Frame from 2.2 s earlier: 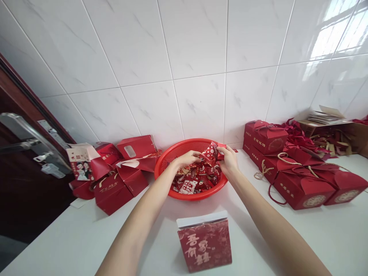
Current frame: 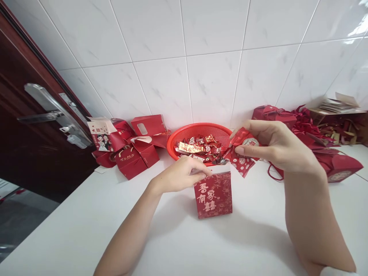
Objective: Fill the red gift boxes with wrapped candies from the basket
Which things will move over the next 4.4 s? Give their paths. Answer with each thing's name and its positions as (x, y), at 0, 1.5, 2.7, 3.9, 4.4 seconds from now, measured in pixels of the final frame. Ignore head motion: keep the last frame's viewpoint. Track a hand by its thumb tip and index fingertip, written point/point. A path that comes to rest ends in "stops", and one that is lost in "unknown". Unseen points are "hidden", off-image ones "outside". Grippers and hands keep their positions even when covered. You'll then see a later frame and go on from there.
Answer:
dark red floral gift box with gold characters: (213, 194) (209, 184) (209, 185) (209, 180) (212, 179)
bunch of red wrapped candies: (242, 151) (217, 145) (212, 160) hidden hidden
left hand: (206, 176)/(213, 181) (206, 181)/(207, 160) (206, 181)/(211, 160) (200, 169)/(200, 167) (203, 160)/(201, 162)
right hand: (235, 150)/(237, 147) (209, 147)/(209, 144) (211, 157)/(203, 159) (216, 160)/(224, 165) (220, 160)/(225, 165)

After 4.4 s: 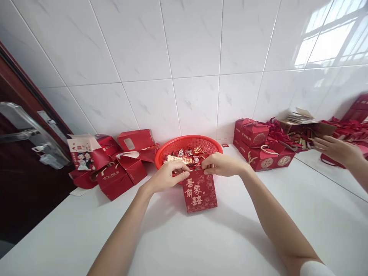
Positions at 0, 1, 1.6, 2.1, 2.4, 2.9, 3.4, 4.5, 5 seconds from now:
dark red floral gift box with gold characters: (200, 190) (278, 171) (284, 171) stops
red and cream gift box with cartoon couple in red: (145, 155) (145, 155) (145, 155) (145, 155) (148, 147) (200, 209) (194, 221) (189, 205) (189, 205)
left hand: (189, 172)/(188, 174) (191, 171)/(191, 170) (171, 157)/(174, 154) (123, 152)/(125, 154) (118, 129)/(120, 134) (187, 165)/(188, 158) (209, 190)/(208, 188) (180, 158)/(185, 152) (187, 164)/(189, 156)
right hand: (206, 171)/(211, 175) (289, 160)/(292, 161) (229, 211)/(221, 211) (229, 209)/(222, 212) (229, 207)/(222, 211) (239, 184)/(234, 183) (203, 213)/(204, 209) (198, 149)/(198, 149) (198, 149)/(198, 150)

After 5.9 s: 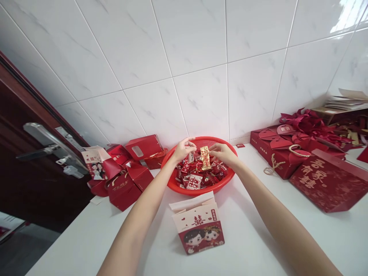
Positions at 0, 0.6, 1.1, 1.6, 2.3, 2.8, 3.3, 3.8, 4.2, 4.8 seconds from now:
bunch of red and gold wrapped candies: (201, 147) (204, 147) (214, 145) (217, 145) (221, 148) (222, 149) (220, 152) (220, 154) (220, 154) (217, 155)
left hand: (197, 149)/(196, 139) (209, 147)/(210, 137) (209, 148)/(206, 148) (200, 167)/(204, 159) (211, 151)/(213, 148) (213, 151)/(213, 148) (206, 169)/(206, 165) (208, 173)/(212, 169) (211, 175)/(222, 172) (204, 154)/(207, 146)
right hand: (208, 153)/(209, 152) (205, 153)/(205, 149) (216, 141)/(220, 141) (218, 137)/(224, 141) (207, 146)/(215, 146) (211, 143)/(219, 145) (210, 145)/(216, 148) (214, 142)/(217, 145) (213, 142)/(217, 143) (212, 145)/(215, 144)

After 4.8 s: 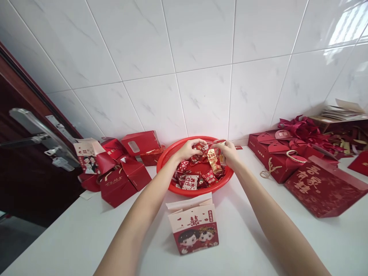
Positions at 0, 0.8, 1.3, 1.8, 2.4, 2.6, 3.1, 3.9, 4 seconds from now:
bunch of red and gold wrapped candies: (216, 156) (214, 154) (215, 155) (214, 155) (214, 156) (214, 155) (214, 154) (209, 173) (209, 178)
left hand: (202, 154)/(206, 146) (208, 151)/(209, 148) (208, 150)/(204, 151) (208, 148)/(205, 146) (207, 144)/(208, 142) (202, 149)/(201, 151) unknown
right hand: (212, 145)/(215, 144) (209, 149)/(212, 147) (214, 146)/(214, 143) (207, 145)/(214, 145) (205, 152)/(209, 147) (206, 151)/(211, 146) (206, 150)/(211, 147) (198, 184)/(201, 174) (200, 189)/(199, 180)

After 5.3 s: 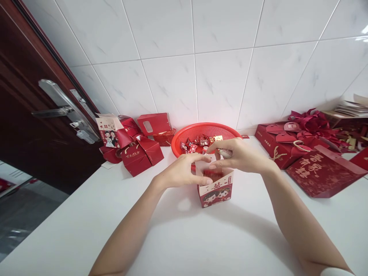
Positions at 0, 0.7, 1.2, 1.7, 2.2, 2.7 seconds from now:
red and cream gift box with cartoon couple in red: (215, 186) (216, 186) (216, 188) (218, 184) (211, 167) (212, 170)
bunch of red and gold wrapped candies: (219, 158) (213, 156) (214, 171) hidden hidden hidden
left hand: (212, 182)/(214, 161) (213, 183)/(216, 163) (212, 184)/(218, 164) (214, 176)/(217, 165) (199, 151)/(197, 139) (195, 151)/(199, 148)
right hand: (209, 163)/(210, 157) (207, 151)/(208, 150) (213, 175)/(205, 177) (228, 152)/(222, 152) (221, 151)/(223, 152) (221, 140)/(230, 151)

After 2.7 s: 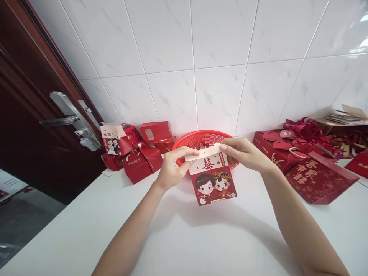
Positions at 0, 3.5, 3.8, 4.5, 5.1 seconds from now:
red and cream gift box with cartoon couple in red: (211, 176) hidden hidden outside outside
red and cream gift box with bride in white and groom: (111, 140) (113, 143) (138, 132) (237, 200) (230, 200)
left hand: (195, 158)/(199, 156) (113, 130)/(117, 128) (133, 110)/(134, 107) (251, 183)/(247, 188) (229, 148)/(229, 155)
right hand: (219, 147)/(228, 158) (242, 216)/(235, 204) (243, 215)/(236, 204) (240, 219)/(236, 191) (239, 213)/(236, 194)

